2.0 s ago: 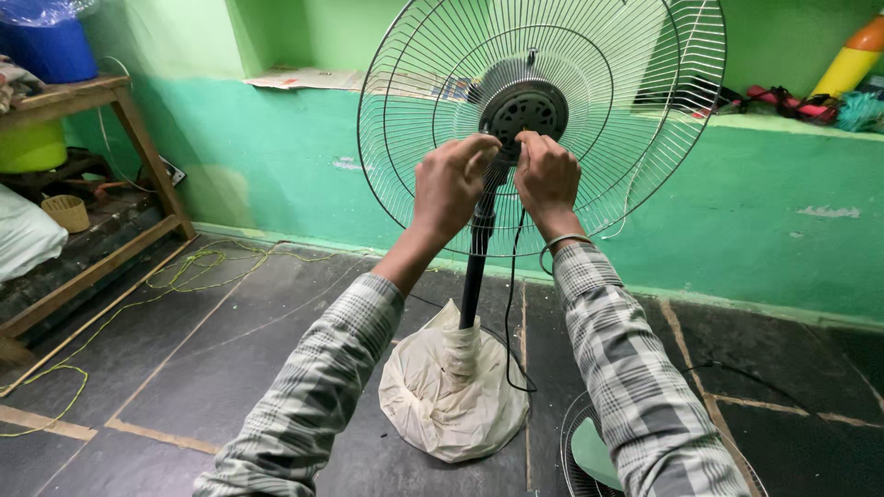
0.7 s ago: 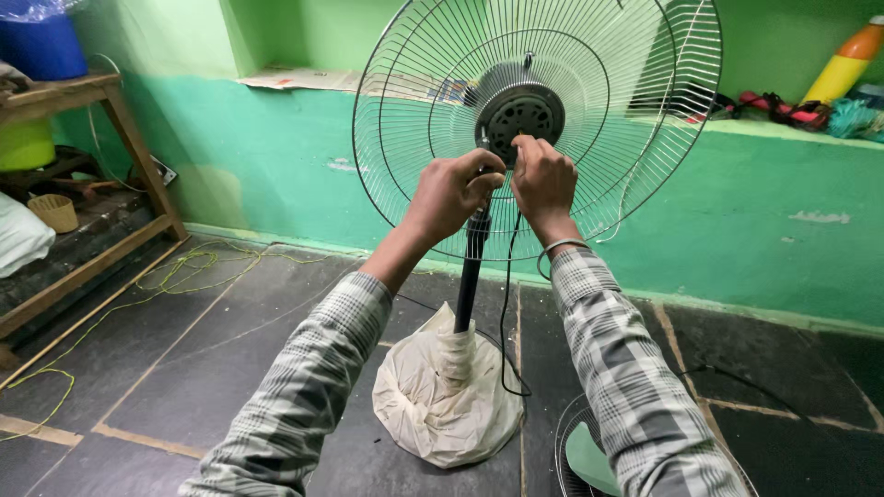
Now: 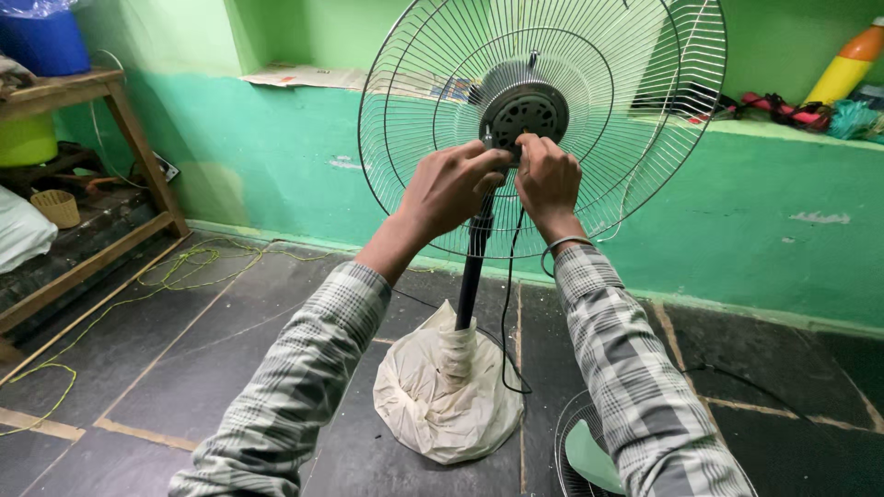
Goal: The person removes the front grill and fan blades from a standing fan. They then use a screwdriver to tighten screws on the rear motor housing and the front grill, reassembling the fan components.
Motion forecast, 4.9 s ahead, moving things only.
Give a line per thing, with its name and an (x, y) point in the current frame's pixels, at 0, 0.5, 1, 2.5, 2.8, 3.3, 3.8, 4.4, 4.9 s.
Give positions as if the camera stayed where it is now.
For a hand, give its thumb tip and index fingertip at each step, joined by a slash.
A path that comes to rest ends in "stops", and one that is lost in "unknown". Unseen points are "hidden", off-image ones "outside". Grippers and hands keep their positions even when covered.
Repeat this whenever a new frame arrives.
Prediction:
left hand: (500, 178)/(503, 161) (507, 162)/(484, 146) (489, 155)/(469, 155) (488, 134)/(480, 149) (491, 144)/(483, 154) (486, 139)/(482, 152) (483, 141)/(478, 153) (486, 146)/(484, 157) (484, 148)/(485, 156)
right hand: (525, 145)/(522, 142) (513, 155)/(516, 145) (499, 157)/(475, 174) (471, 147)/(469, 155) (472, 169)/(476, 149) (464, 166)/(469, 160) (466, 162)/(475, 168) (464, 167)/(483, 159) (467, 176)/(477, 154)

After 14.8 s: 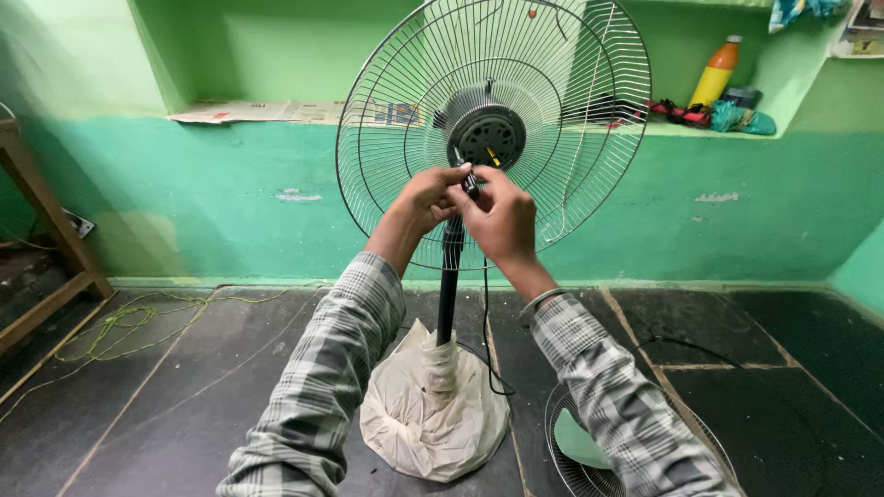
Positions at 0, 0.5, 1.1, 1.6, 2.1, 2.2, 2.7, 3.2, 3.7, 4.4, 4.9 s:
black-handled screwdriver: (468, 178) (467, 175) (470, 176) (469, 177) (470, 179) (467, 172) (465, 176) (464, 183) (466, 181) (465, 200) (477, 304)
left hand: (467, 165)/(469, 175) (465, 165)/(465, 175) (465, 172)/(467, 180) (468, 170)/(468, 180) (469, 172)/(467, 181) (469, 170)/(467, 180) (469, 171)/(467, 180) (463, 169)/(463, 180) (463, 172)/(462, 182) (443, 164)/(454, 176) (463, 274)/(456, 277)
right hand: (460, 195)/(473, 170) (461, 194)/(474, 170) (466, 186)/(478, 181) (466, 191)/(477, 186) (466, 190)/(479, 180) (460, 197)/(470, 184) (461, 199)/(471, 188) (460, 198)/(472, 180) (457, 194)/(470, 185) (470, 216)/(479, 206) (472, 303)/(467, 301)

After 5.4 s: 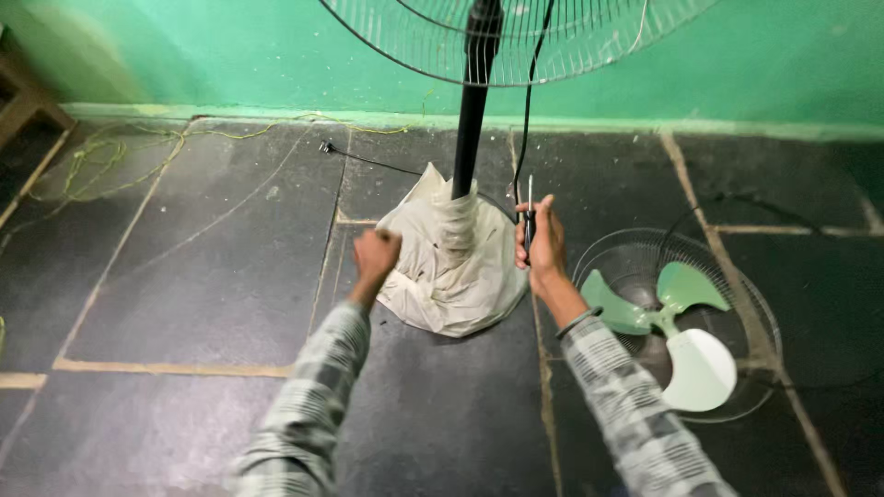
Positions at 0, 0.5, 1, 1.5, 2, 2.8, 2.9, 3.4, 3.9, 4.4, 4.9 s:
black-handled screwdriver: (529, 224) (528, 217) (526, 209) (501, 193) (486, 193) (563, 124) (571, 116) outside outside outside outside
small screw: hidden (417, 268) (419, 270) (398, 298) (377, 326) hidden hidden hidden hidden hidden hidden
left hand: (396, 236)/(392, 241) (412, 274)/(415, 265) (415, 271)/(416, 269) (392, 276)/(387, 273) (375, 322)/(371, 320) (422, 217)/(420, 208) (443, 186)/(440, 176) outside outside outside outside
right hand: (553, 200)/(522, 211) (524, 209)/(516, 215) (520, 205)/(516, 208) (493, 189)/(492, 194) (477, 180)/(477, 184) (581, 111)/(553, 109) (587, 100)/(553, 100) outside outside outside outside

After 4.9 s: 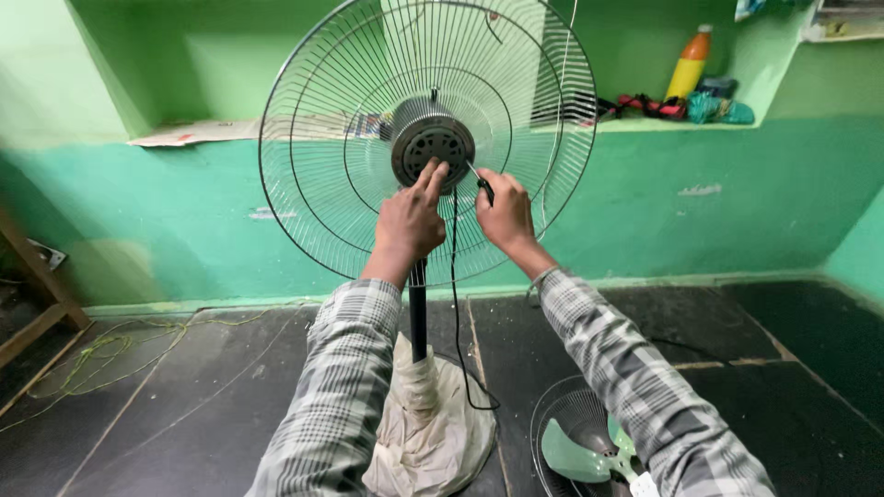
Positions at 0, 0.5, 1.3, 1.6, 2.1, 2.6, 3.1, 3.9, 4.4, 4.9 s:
left hand: (429, 219)/(441, 161) (425, 219)/(440, 164) (427, 219)/(443, 160) (433, 210)/(445, 163) (431, 201)/(444, 164) (426, 201)/(442, 167) (432, 200)/(446, 168) (431, 209)/(444, 167) stops
right hand: (484, 188)/(481, 171) (487, 188)/(484, 170) (488, 187)/(486, 168) (479, 174)/(481, 165) (490, 170)/(493, 185) (478, 182)/(481, 171) (500, 170)/(507, 194) (476, 171)/(508, 172) (493, 180)/(488, 208) (492, 178)/(489, 209)

